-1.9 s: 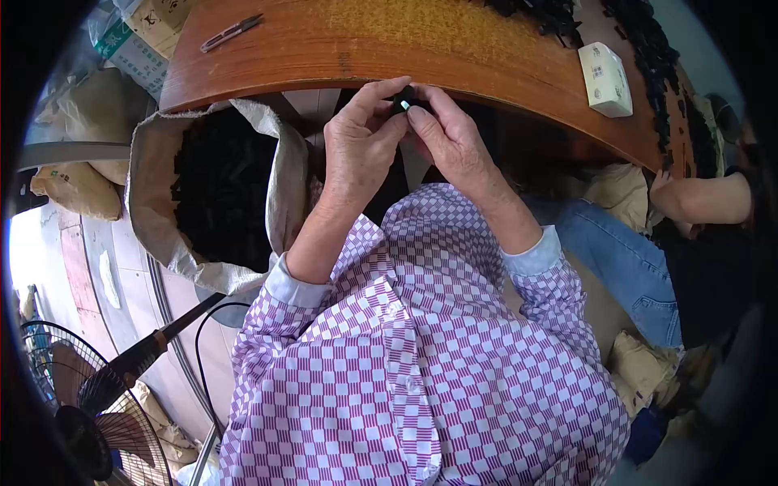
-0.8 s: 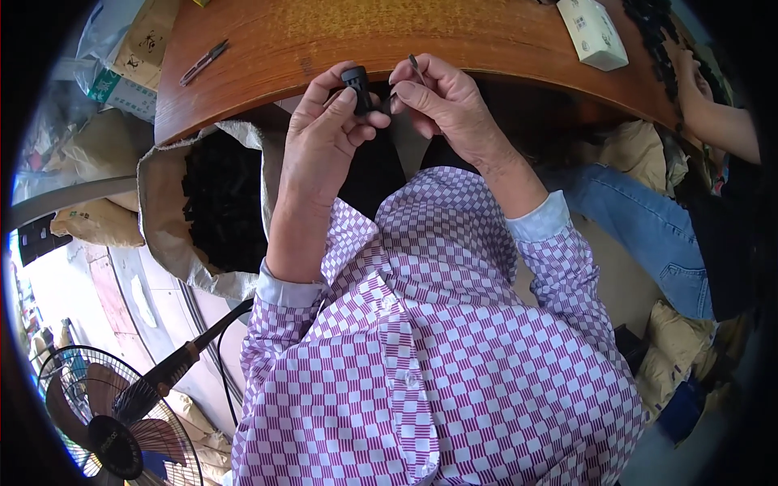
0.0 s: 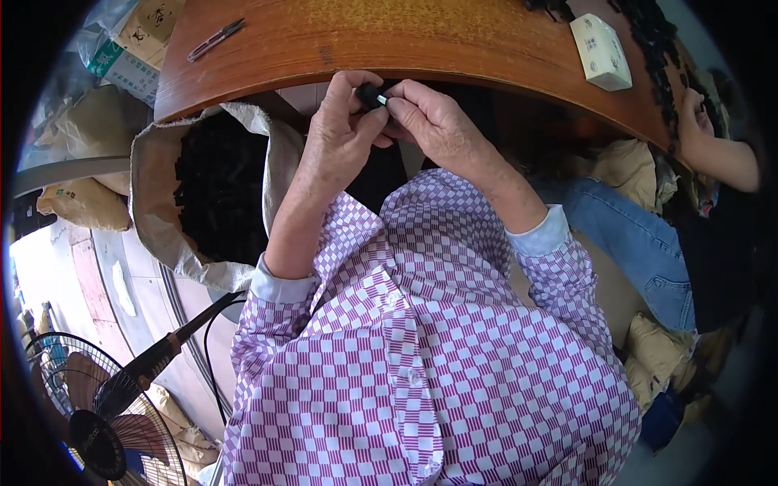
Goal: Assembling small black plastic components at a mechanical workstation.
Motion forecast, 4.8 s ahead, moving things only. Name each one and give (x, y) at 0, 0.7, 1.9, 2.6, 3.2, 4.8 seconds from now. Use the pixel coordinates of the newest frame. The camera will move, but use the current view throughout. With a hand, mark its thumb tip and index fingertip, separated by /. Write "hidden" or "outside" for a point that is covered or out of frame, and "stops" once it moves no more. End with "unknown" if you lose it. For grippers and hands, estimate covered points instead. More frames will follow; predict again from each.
small metal blade tool: (382, 100) hidden (446, 75) (410, 110) (373, 97) (440, 77)
black plastic component: (368, 95) (229, 136) hidden hidden hidden hidden
black plastic component: hidden hidden (411, 57) (379, 83) (361, 97) (418, 108)
left hand: (383, 110)/(380, 81) (239, 142)/(226, 125) (386, 47)/(409, 44) (393, 88)/(384, 68) (382, 104)/(369, 88) (413, 98)/(430, 74)
right hand: (391, 102)/(382, 109) (406, 7)/(417, 7) (438, 95)/(448, 101) (421, 113)/(419, 115) (378, 101)/(376, 105) (431, 93)/(415, 98)

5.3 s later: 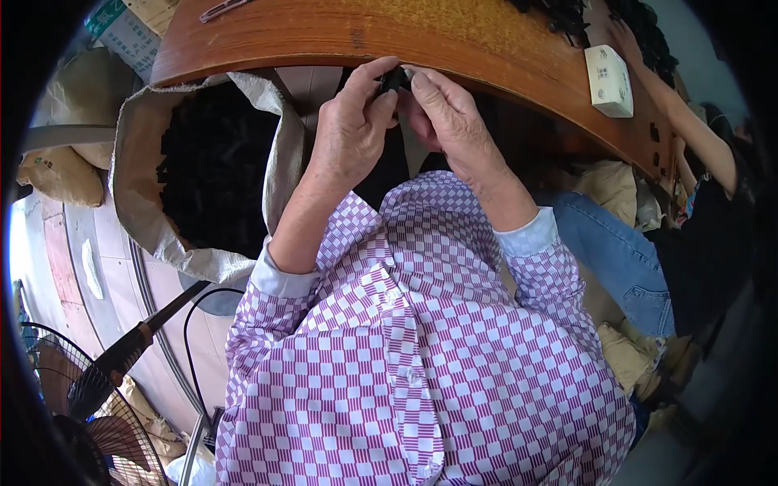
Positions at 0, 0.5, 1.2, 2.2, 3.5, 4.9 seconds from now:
small metal blade tool: (408, 73) (392, 76) (509, 6) (470, 84) (420, 74) (452, 71)
black plastic component: hidden hidden hidden (447, 85) (418, 71) (435, 85)
left hand: (392, 95)/(395, 66) (386, 89)/(390, 57) (179, 157)/(175, 132) (410, 50)/(452, 72) (414, 87)/(419, 57) (444, 103)/(444, 70)
right hand: (418, 76)/(391, 73) (402, 78)/(380, 74) (494, 11)/(504, 4) (461, 100)/(458, 61) (426, 74)/(406, 64) (455, 80)/(448, 100)

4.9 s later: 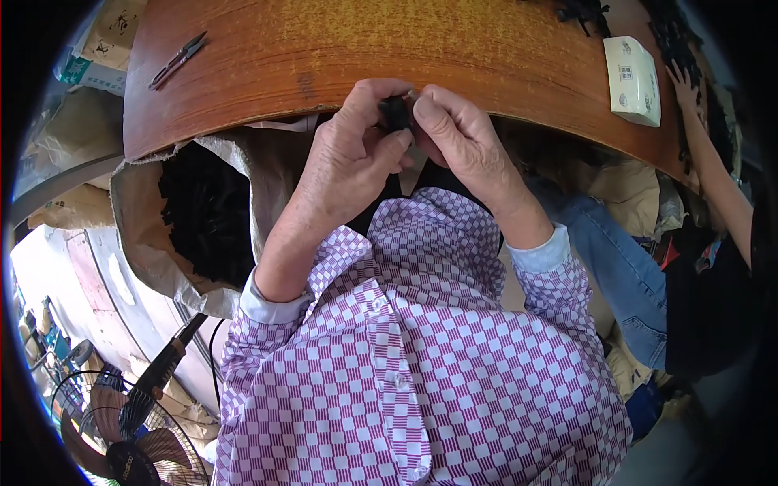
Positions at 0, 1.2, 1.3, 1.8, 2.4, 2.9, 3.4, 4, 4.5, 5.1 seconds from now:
small metal blade tool: (412, 96) (586, 24) (581, 19) outside outside (381, 16) (377, 25) (369, 47) (376, 50) (453, 54)
black plastic component: (395, 114) (407, 142) (405, 150) (402, 179) hidden hidden hidden hidden hidden (339, 116)
black plastic component: hidden hidden hidden hidden hidden (345, 28) (358, 40) (365, 44) (371, 53) (356, 54)
left hand: (408, 133)/(407, 90) (397, 98)/(409, 122) (401, 103)/(411, 129) (410, 143)/(419, 138) (369, 57)/(370, 47) (377, 50)/(343, 17) (366, 62)/(356, 23) (369, 64)/(365, 26) (372, 64)/(373, 26) (339, 54)/(346, 26)
right hand: (414, 111)/(412, 129) (575, 19)/(586, 27) (570, 20)/(579, 31) (554, 6)/outside outside (366, 41)/(360, 40) (360, 37)/(363, 27) (373, 47)/(362, 34) (381, 51)/(364, 36) (426, 73)/(418, 68)

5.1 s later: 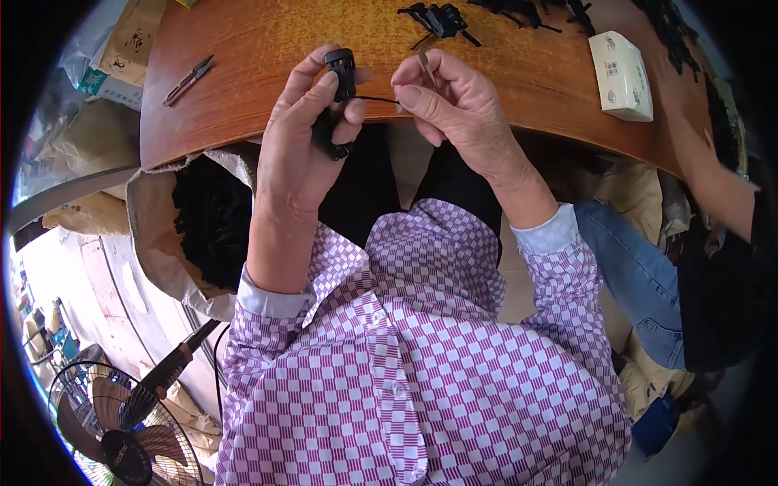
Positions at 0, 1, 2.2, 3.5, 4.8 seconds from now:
small metal blade tool: (427, 69) (345, 80) (461, 14) (350, 82) (409, 67)
black plastic component: (342, 75) (338, 105) hidden hidden hidden
black plastic component: (421, 16) (421, 16) (421, 16) (355, 80) (360, 86)
left hand: (325, 76)/(332, 50) (358, 119)/(344, 85) (181, 207)/(168, 190) (341, 101)/(338, 65) (337, 88)/(351, 60)
right hand: (402, 89)/(396, 85) (344, 92)/(348, 105) (462, 15)/outside (349, 81)/(345, 75) (397, 86)/(384, 83)

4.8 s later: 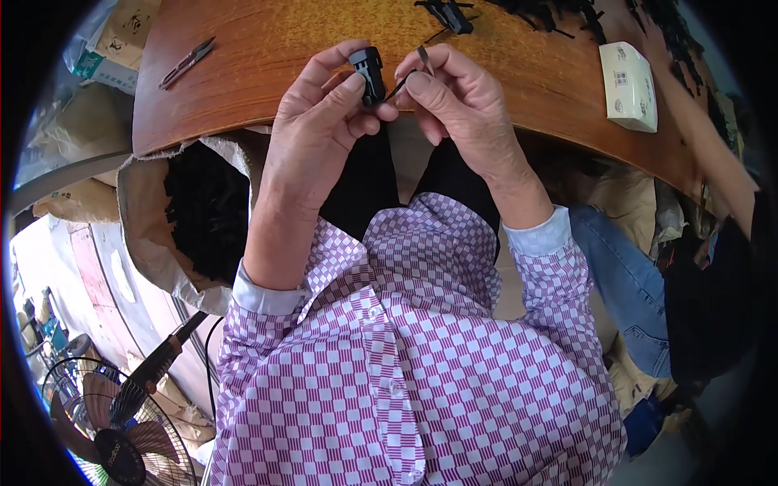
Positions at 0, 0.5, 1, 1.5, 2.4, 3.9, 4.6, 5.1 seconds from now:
small metal blade tool: (425, 60) (408, 75) (350, 95) (374, 105) (418, 125) (346, 90) (434, 69) (407, 83)
black plastic component: (370, 75) (381, 94) (343, 93) (256, 130) hidden hidden hidden hidden
black plastic component: (457, 17) (457, 17) (457, 17) (457, 17) (404, 124) (343, 93) (404, 98) (387, 101)
left hand: (348, 76)/(364, 49) (390, 112)/(392, 66) (349, 107)/(337, 85) (268, 132)/(252, 114) (369, 85)/(409, 104) (345, 107)/(343, 71) (389, 99)/(399, 65) (399, 120)/(395, 84)
right hand: (413, 78)/(398, 74) (393, 94)/(386, 101) (355, 102)/(352, 108) (339, 95)/(343, 82) (423, 125)/(417, 100) (350, 91)/(336, 81) (428, 82)/(415, 82) (408, 100)/(399, 115)

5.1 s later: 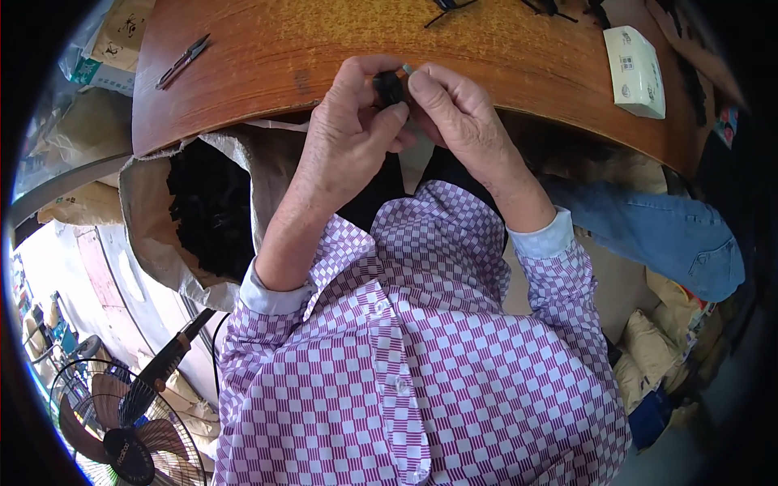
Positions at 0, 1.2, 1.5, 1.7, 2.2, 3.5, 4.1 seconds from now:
small metal blade tool: (408, 69) (471, 9) (447, 51) (455, 83) (434, 106) (397, 68) (452, 66)
black plastic component: (445, 4) (445, 4) (415, 30) (430, 55) (408, 74) (363, 57) (434, 97)
left hand: (402, 108)/(397, 71) (226, 153)/(206, 124) (397, 63)/(392, 37) (410, 67)/(413, 43) (412, 88)/(405, 57) (372, 74)/(363, 39) (424, 99)/(427, 57)
right hand: (410, 87)/(402, 103) (473, 17)/(470, 3) (441, 60)/(443, 46) (445, 88)/(443, 72) (440, 110)/(437, 92) (403, 75)/(393, 64) (449, 88)/(436, 89)

